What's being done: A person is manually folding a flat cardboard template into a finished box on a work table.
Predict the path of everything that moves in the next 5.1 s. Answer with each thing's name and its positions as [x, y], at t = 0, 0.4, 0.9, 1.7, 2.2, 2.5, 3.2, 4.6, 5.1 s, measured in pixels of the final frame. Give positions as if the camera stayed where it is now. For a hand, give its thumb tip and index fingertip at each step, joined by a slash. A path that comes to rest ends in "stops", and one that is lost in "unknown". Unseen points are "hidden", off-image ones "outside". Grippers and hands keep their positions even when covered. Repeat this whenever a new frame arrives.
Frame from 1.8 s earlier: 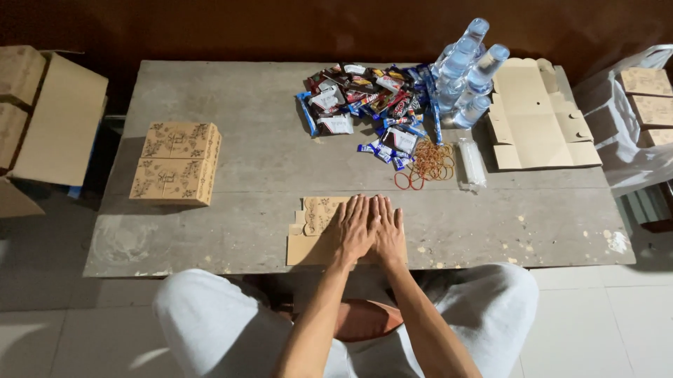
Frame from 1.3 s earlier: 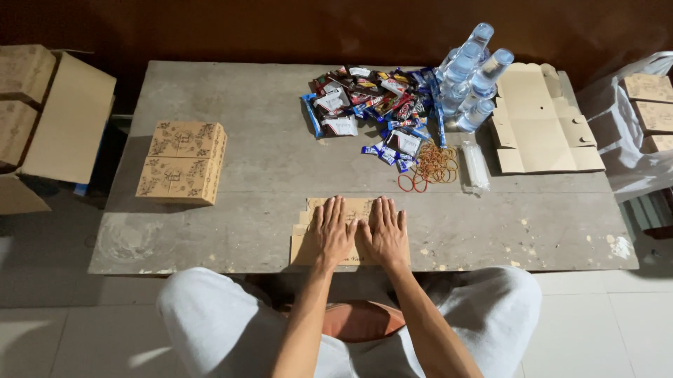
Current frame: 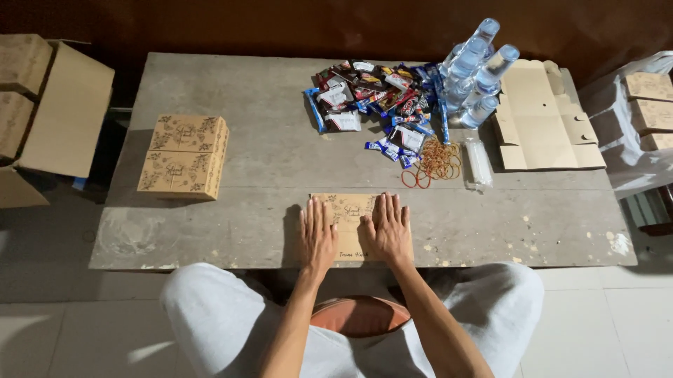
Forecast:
brown printed cardboard box template: [355, 227] [353, 228] [354, 228] [355, 208] [353, 212] [356, 216] stops
left hand: [336, 225]/[324, 202] [332, 247]/[313, 229] [327, 249]/[313, 228] [353, 241]/[352, 239] [365, 262]/[354, 237] [365, 265]/[357, 242] [365, 274]/[357, 269] [359, 224]/[352, 190] [359, 217]/[349, 191]
right hand: [365, 218]/[382, 197] [364, 219]/[381, 197] [354, 241]/[354, 211] [371, 167]/[368, 167] [376, 181]/[367, 176] [372, 224]/[364, 217] [368, 247]/[362, 242] [344, 206]/[349, 185] [357, 207]/[369, 183]

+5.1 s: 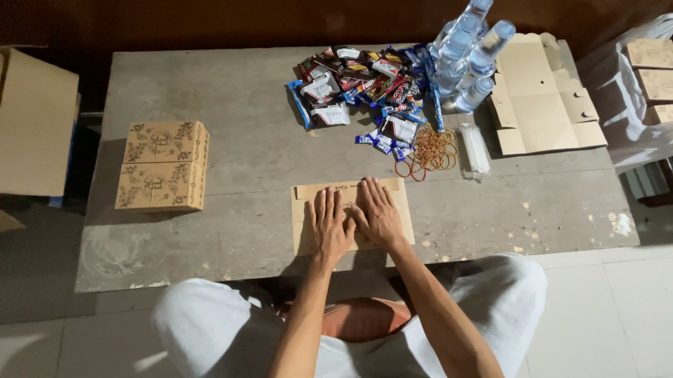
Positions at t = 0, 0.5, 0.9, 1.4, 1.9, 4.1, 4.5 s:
left hand: [353, 218]/[340, 192] [358, 213]/[341, 191] [388, 204]/[376, 184] [356, 204]/[343, 185] [326, 208]/[307, 187] unknown
right hand: [351, 208]/[361, 182] [361, 205]/[383, 179] [370, 207]/[381, 179] [369, 200]/[383, 179] [369, 200]/[383, 178] [371, 256]/[366, 212] [369, 242]/[362, 225]

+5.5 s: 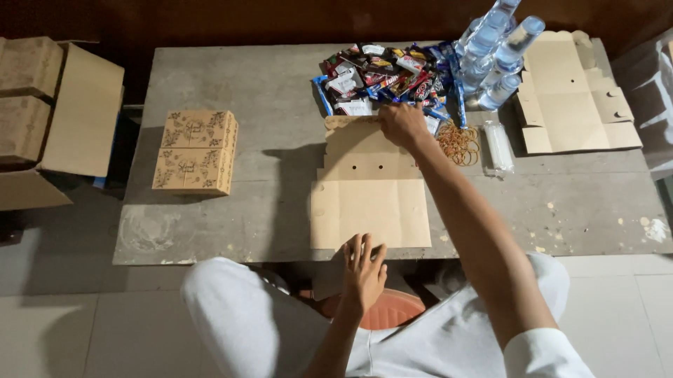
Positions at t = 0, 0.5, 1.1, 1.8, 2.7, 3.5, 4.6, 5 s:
left hand: [385, 268]/[384, 248] [395, 271]/[397, 246] [387, 272]/[392, 252] [383, 269]/[392, 252] [381, 269]/[383, 263] [380, 258]/[373, 245] [379, 267]/[386, 235] [381, 263]/[385, 243]
right hand: [383, 126]/[382, 123] [395, 157]/[396, 145] [421, 231]/[428, 225] [414, 236]/[424, 230] [415, 231]/[408, 231] [396, 241]/[399, 237] [395, 244]/[396, 221] [396, 240]/[394, 222]

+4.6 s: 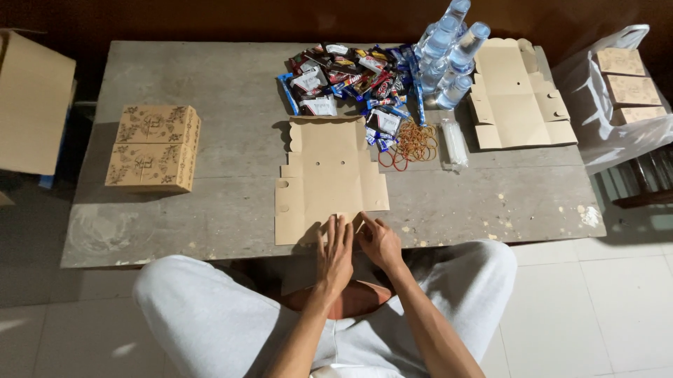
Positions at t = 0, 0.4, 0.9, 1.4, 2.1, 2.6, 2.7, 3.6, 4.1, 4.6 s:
left hand: [345, 259]/[351, 227] [348, 255]/[351, 235] [345, 254]/[356, 225] [348, 256]/[354, 228] [348, 256]/[353, 231] [357, 258]/[345, 224] [348, 264]/[339, 227] [303, 254]/[277, 243] [311, 258]/[292, 240] [315, 259]/[307, 228]
right hand: [361, 236]/[361, 214] [361, 232]/[360, 215] [365, 246]/[360, 237] [365, 229]/[361, 230] [364, 231]/[360, 231] [347, 231]/[344, 212] [345, 236]/[341, 215] [331, 262]/[308, 233] [332, 261]/[306, 232] [324, 259]/[320, 228]

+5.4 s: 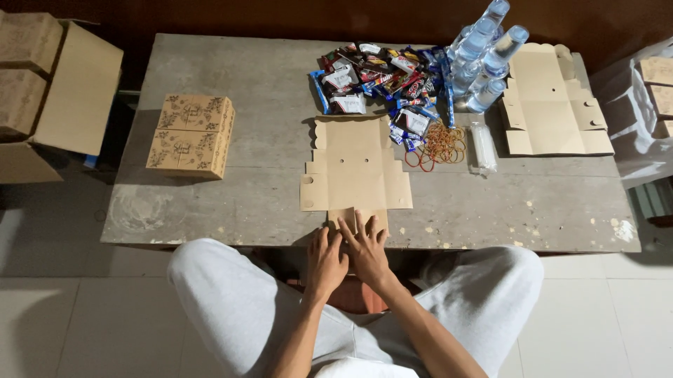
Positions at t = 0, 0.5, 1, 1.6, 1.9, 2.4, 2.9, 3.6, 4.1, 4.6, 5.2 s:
left hand: [344, 256]/[343, 237] [344, 254]/[341, 234] [341, 255]/[335, 231] [339, 242]/[334, 219] [339, 257]/[335, 236] [337, 250]/[334, 230] [337, 232]/[335, 217] [319, 230]/[296, 204] [325, 226]/[314, 197] [324, 232]/[329, 200] [328, 227]/[334, 214]
right hand: [348, 254]/[341, 217] [349, 256]/[339, 221] [350, 254]/[339, 222] [349, 255]/[341, 221] [348, 258]/[341, 221] [348, 252]/[340, 221] [350, 247]/[342, 228] [334, 231]/[328, 198] [336, 229]/[332, 202] [347, 228]/[348, 189] [337, 230]/[343, 200]

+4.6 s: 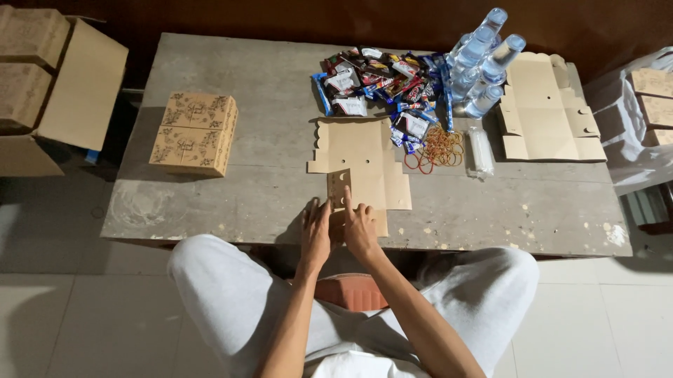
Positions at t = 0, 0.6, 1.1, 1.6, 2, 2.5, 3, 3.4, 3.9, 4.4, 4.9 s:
left hand: [326, 231]/[332, 200] [329, 226]/[335, 214] [331, 214]/[335, 199] [337, 196]/[334, 179] [332, 211]/[335, 193] [335, 237]/[338, 215] [334, 210]/[335, 189] [342, 200]/[340, 186] [374, 206]/[381, 193] [384, 206]/[386, 193] [377, 210]/[378, 199]
right hand: [348, 228]/[350, 189] [338, 230]/[344, 200] [339, 229]/[343, 201] [338, 227]/[344, 203] [340, 229]/[344, 202] [339, 227]/[345, 201] [341, 227]/[343, 202] [341, 232]/[343, 208] [383, 216]/[389, 201] [403, 209]/[409, 203] [403, 202]/[400, 196]

